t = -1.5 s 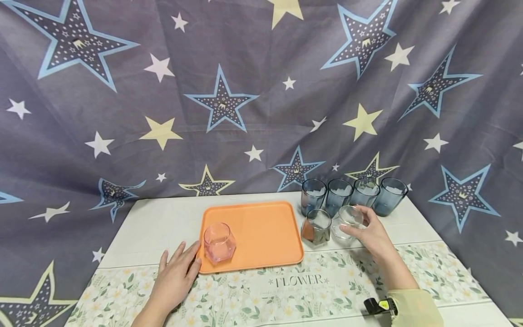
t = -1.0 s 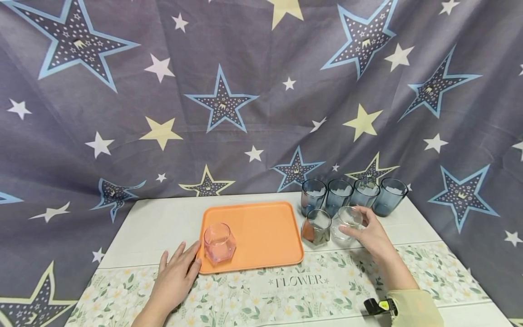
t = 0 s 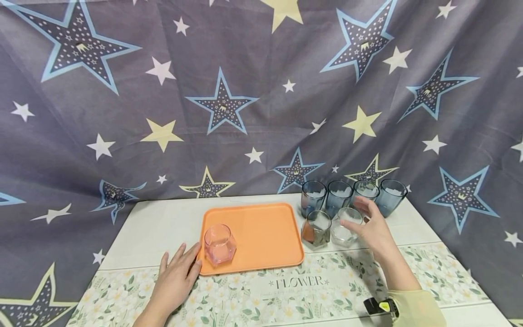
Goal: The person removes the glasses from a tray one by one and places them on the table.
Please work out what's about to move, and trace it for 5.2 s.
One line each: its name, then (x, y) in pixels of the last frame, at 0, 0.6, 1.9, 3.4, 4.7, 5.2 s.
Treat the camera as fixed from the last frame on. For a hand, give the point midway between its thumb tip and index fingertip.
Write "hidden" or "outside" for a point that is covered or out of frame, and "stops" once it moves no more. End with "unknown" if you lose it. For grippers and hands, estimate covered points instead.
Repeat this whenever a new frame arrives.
pink faceted glass: (220, 245) (220, 245) (220, 245) (220, 246) (224, 244) (231, 241)
right hand: (342, 206) (328, 198) (249, 216) (212, 237) (217, 238) (223, 236)

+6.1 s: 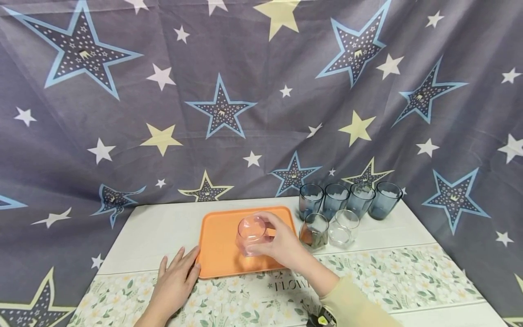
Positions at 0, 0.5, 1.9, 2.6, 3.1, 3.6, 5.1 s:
pink faceted glass: (252, 235) (262, 233) (302, 226) (332, 218) (360, 211) (374, 211) (374, 224)
right hand: (245, 232) (256, 230) (296, 221) (327, 210) (356, 203) (369, 203) (371, 216)

